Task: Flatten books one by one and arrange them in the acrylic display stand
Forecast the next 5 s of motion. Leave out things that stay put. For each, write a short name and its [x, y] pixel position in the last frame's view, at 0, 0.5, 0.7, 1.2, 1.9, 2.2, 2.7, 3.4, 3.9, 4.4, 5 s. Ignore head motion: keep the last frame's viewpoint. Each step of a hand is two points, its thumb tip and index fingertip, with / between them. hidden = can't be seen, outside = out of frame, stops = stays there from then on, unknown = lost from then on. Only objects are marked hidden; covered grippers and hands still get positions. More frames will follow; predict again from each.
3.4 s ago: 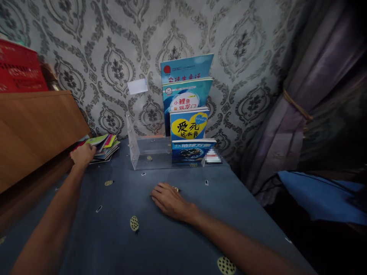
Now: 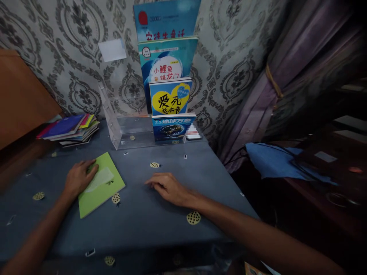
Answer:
green paperback with a girl on the front cover: [100, 183] [141, 184] [160, 180] [167, 177] [167, 179] stops
left hand: [97, 165]/[96, 161] [140, 164]/[141, 158] [156, 162]/[157, 155] [154, 157]/[157, 154] [147, 156]/[153, 149] [151, 161]/[156, 156] [151, 161]/[155, 156] [152, 160]/[156, 157] [155, 160]/[160, 157] [168, 158]/[175, 153] [169, 160]/[178, 155]
right hand: [153, 183]/[143, 186] [159, 173]/[150, 172] [161, 171]/[153, 172] [166, 166]/[160, 162] [154, 166]/[148, 161] [153, 167]/[149, 159] [154, 167]/[152, 154] [160, 166]/[160, 153] [171, 163]/[167, 153] [179, 154]/[171, 147] [180, 156]/[170, 150]

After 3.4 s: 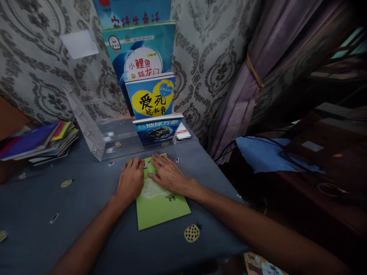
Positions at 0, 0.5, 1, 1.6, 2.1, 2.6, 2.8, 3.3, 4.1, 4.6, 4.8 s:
left hand: [140, 169]/[144, 164] [144, 169]/[149, 163] [158, 164]/[165, 157] [159, 166]/[168, 159] [161, 168]/[170, 162] [162, 169]/[170, 164] [163, 169]/[172, 165] [163, 171]/[172, 170] [166, 175]/[172, 175] [181, 209]/[177, 175] [185, 226]/[179, 175]
right hand: [150, 174]/[149, 159] [161, 169]/[157, 158] [169, 158]/[160, 151] [170, 160]/[159, 155] [171, 160]/[161, 157] [172, 161]/[162, 159] [173, 163]/[162, 160] [175, 166]/[164, 163] [176, 166]/[165, 166] stops

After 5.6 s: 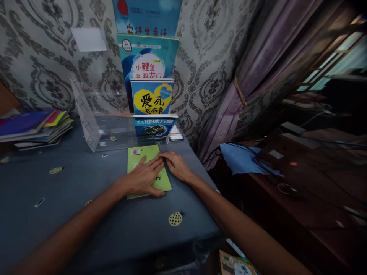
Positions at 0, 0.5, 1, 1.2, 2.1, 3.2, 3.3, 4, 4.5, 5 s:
left hand: [166, 196]/[167, 164] [165, 195]/[166, 168] [164, 195]/[166, 171] [165, 195]/[168, 171] [166, 193]/[169, 179] [167, 193]/[168, 191] [166, 194]/[169, 191] [154, 208]/[166, 193] [137, 213]/[152, 196] [119, 217]/[137, 199]
right hand: [167, 160]/[155, 155] [168, 164]/[155, 159] [170, 169]/[157, 162] [170, 169]/[157, 162] [172, 174]/[158, 167] [179, 188]/[162, 180] [178, 188]/[162, 180] [181, 201]/[164, 192] [182, 201]/[164, 192] [177, 202]/[162, 193]

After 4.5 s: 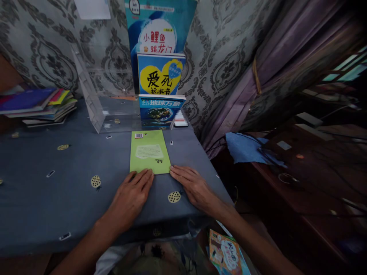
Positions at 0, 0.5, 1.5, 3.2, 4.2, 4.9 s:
green paperback with a girl on the front cover: [149, 151] [149, 152] [150, 151] [155, 171] [151, 171] [156, 155]
left hand: [140, 189]/[154, 176] [124, 190]/[141, 177] [126, 186]/[142, 177] unknown
right hand: [183, 182]/[166, 172] [178, 182]/[164, 173] [171, 182]/[158, 170] [159, 162]/[152, 152] [202, 177]/[170, 170] [171, 153]/[171, 160]

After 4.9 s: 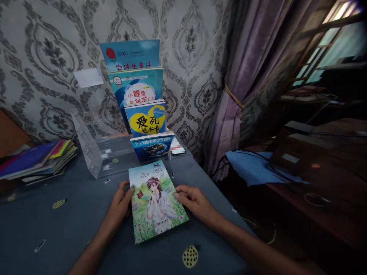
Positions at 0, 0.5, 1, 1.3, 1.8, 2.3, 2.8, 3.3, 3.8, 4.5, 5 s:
left hand: [139, 184]/[136, 182] [132, 191]/[131, 186] [134, 185]/[136, 180] [134, 184]/[138, 178] [134, 185]/[139, 176] [133, 185]/[138, 176] [133, 184]/[139, 176] [150, 177]/[156, 172] [154, 177]/[161, 171] [156, 179]/[163, 173] [157, 181]/[163, 171]
right hand: [171, 195]/[174, 202] [168, 196]/[175, 203] [144, 195]/[138, 189] [138, 196]/[133, 183] [137, 197]/[134, 180] [148, 188]/[149, 173] [160, 176]/[154, 170] [164, 173]/[155, 167] [167, 178]/[155, 171] [169, 183]/[156, 178] [172, 189]/[159, 185]

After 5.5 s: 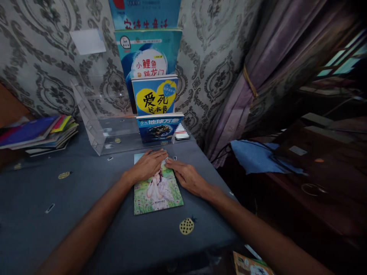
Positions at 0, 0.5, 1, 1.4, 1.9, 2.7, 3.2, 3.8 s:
left hand: [159, 163]/[168, 156] [160, 164]/[170, 159] [160, 165]/[171, 161] [161, 167]/[172, 164] [160, 169]/[172, 167] [160, 174]/[174, 171] [164, 179]/[176, 177] [165, 185]/[178, 183]
right hand: [174, 171]/[161, 167] [175, 172]/[162, 169] [175, 173]/[162, 170] [177, 176]/[163, 174] [178, 179]/[164, 176] [180, 184]/[166, 181] [182, 190]/[168, 188] [185, 199]/[170, 196]

